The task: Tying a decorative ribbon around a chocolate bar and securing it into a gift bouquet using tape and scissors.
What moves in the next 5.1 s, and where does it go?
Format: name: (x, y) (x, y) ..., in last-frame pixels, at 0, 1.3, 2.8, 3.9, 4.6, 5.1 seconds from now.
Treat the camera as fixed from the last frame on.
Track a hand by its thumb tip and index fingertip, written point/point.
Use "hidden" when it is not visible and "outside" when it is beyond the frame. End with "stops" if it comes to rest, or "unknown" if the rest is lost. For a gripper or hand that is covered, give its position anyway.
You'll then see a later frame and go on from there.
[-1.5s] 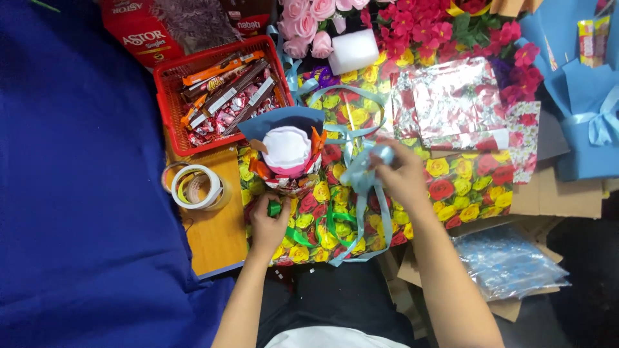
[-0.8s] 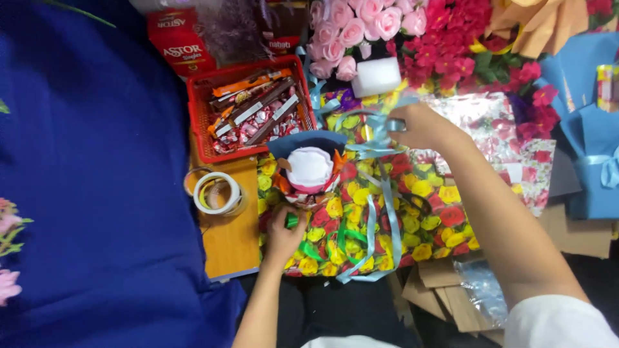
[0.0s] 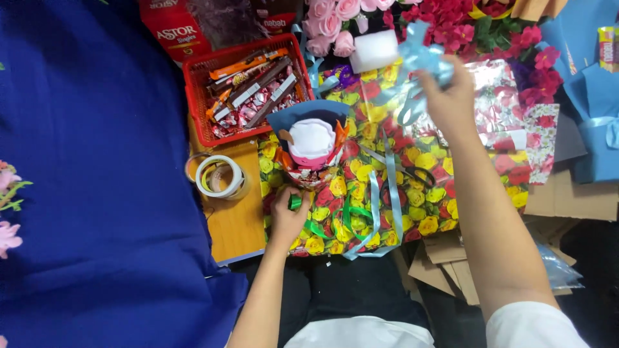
tangled bunch of light blue ribbon: (418, 63) (396, 105) stops
long light blue ribbon strip: (384, 217) (388, 190) (369, 126) hidden hidden hidden
left hand: (306, 192)/(299, 199) (325, 202)/(317, 205) (306, 203)/(303, 196) (306, 201)/(304, 201) stops
right hand: (418, 74)/(429, 63) (395, 197)/(387, 186) (383, 113)/(384, 100) (314, 95)/(312, 80) (326, 93)/(323, 89) (425, 99)/(413, 111)

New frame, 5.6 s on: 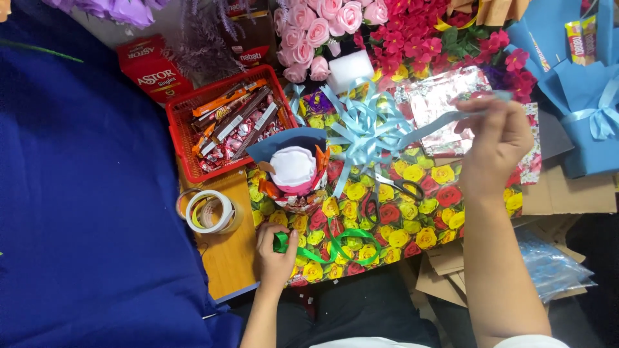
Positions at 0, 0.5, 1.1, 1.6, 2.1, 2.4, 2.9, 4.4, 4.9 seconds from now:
tangled bunch of light blue ribbon: (368, 128) (368, 128) (368, 128) (368, 128) (368, 128) (368, 128) (368, 128) (315, 60) (301, 103)
light blue ribbon piece: (440, 121) (416, 143) (402, 204) (346, 247) (338, 233) (343, 273) (419, 105) hidden hidden
green ribbon: (331, 247) (334, 248) (336, 253) (311, 262) (302, 258) (288, 266) (345, 156) (287, 70) (293, 113)
left hand: (293, 231)/(286, 233) (312, 234)/(304, 236) (324, 251)/(324, 257) (332, 255)/(331, 254) (283, 239)/(290, 236) (223, 284)/(234, 280) (344, 244)/(352, 228) (382, 242)/(384, 214) (374, 257)/(377, 234)
right hand: (498, 101)/(475, 109) (453, 129)/(435, 127) (513, 165)/(491, 168) (338, 260)/(320, 226) (338, 245)/(330, 225) (335, 280)/(331, 281) (398, 99)/(395, 108) (311, 22)/outside (318, 106)/(321, 76)

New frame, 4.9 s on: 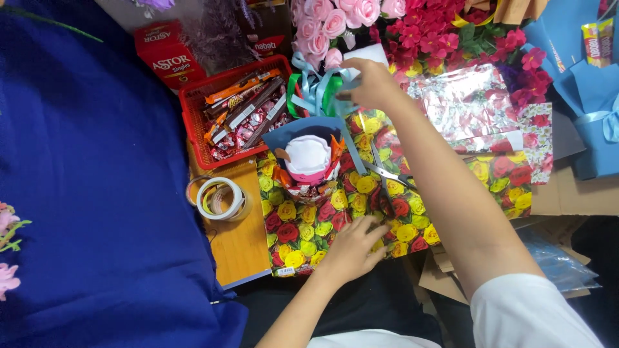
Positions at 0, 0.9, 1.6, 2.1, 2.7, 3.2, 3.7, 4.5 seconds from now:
light blue ribbon strip: (354, 155) (366, 164) (358, 139) (355, 203) stops
left hand: (386, 246)/(389, 224) (307, 225)/(300, 213) (250, 182)/(252, 174) (239, 144)/(240, 143) (242, 140)/(240, 139) (227, 133)/(226, 125) (226, 136)/(220, 128) (241, 141)/(231, 124)
right hand: (336, 95)/(340, 65) (350, 143)/(352, 138) (358, 125)/(362, 125) (357, 191)/(354, 185) (362, 206)/(348, 206) (372, 206)/(357, 205) (361, 206)/(349, 206) (363, 207)/(351, 206)

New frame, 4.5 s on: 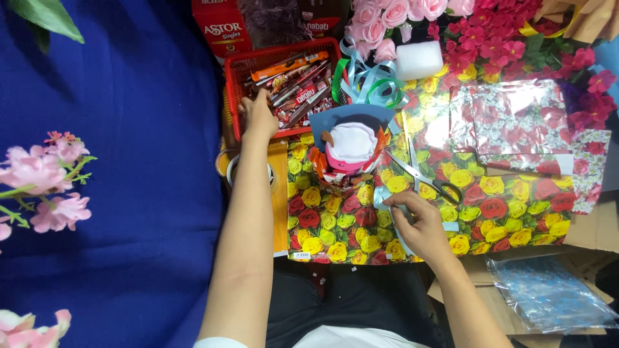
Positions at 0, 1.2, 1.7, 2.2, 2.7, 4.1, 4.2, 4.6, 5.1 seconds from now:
light blue ribbon strip: (387, 203) (376, 205) (371, 218) (380, 214) (372, 215) (350, 208) (350, 209) (372, 228) (383, 237)
red Nabati chocolate bar: (300, 99) hidden hidden (255, 93) (271, 76) (268, 75) (262, 70) (242, 104) (409, 199)
left hand: (277, 119)/(270, 100) (262, 118)/(261, 113) (270, 113)/(270, 112) (259, 128)/(253, 128) (260, 103)/(262, 105) (266, 108)/(261, 109) (274, 114)/(261, 108) (270, 151)/(287, 159) (382, 238)/(387, 223)
right hand: (397, 206)/(385, 202) (382, 205)/(372, 195) (382, 211)/(372, 202) (384, 205)/(375, 198) (378, 213)/(367, 204) (341, 203)/(339, 199) (344, 205)/(342, 200) (378, 204)/(370, 195) (386, 213)/(381, 215)

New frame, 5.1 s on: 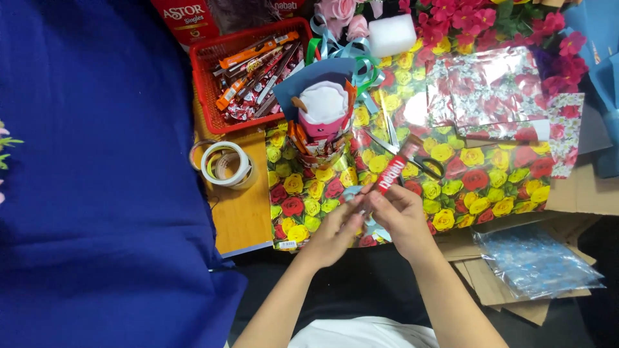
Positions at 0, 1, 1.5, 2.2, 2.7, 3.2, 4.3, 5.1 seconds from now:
light blue ribbon strip: (366, 215) (311, 191) (317, 186) (368, 185) (347, 184) (346, 180) (376, 180) (374, 170)
red Nabati chocolate bar: (391, 174) (415, 175) (385, 175) (441, 152) (396, 167) (359, 177) stops
left hand: (364, 215)/(370, 201) (239, 189)/(244, 170) (367, 188)/(369, 174) (315, 189)/(311, 198) (276, 174)/(284, 191) (281, 170)/(291, 175) (346, 166)/(364, 165) (361, 175)/(357, 157)
right hand: (368, 190)/(363, 192) (405, 189)/(410, 183) (383, 186)/(386, 180) (438, 166)/(448, 164) (394, 178)/(405, 176) (387, 187)/(393, 177) (402, 209)/(391, 186) (371, 176)/(372, 180)

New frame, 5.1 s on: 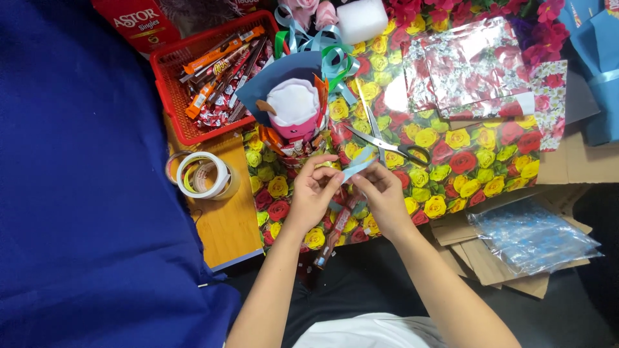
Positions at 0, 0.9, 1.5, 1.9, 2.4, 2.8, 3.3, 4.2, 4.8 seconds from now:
light blue ribbon strip: (355, 168) (350, 178) (337, 186) (352, 169) (352, 165) (365, 158) (373, 158) (334, 194) (352, 198)
red Nabati chocolate bar: (339, 227) (328, 239) (339, 179) (343, 181) (343, 188) (346, 188) (350, 192) (323, 195) (342, 203)
left hand: (341, 175)/(336, 157) (329, 259)/(326, 257) (340, 197)/(325, 205) (345, 198)/(332, 198) (343, 202)/(331, 188) (345, 204)/(336, 195) (349, 209)/(344, 202) (326, 206)/(316, 210) (339, 214)/(336, 201)
right hand: (352, 175)/(354, 179) (360, 173)/(357, 183) (345, 189)/(339, 189) (356, 180)/(350, 174) (364, 173)/(357, 168) (377, 163)/(368, 161) (384, 162)/(377, 164) (343, 204)/(338, 209) (372, 169)/(355, 160)

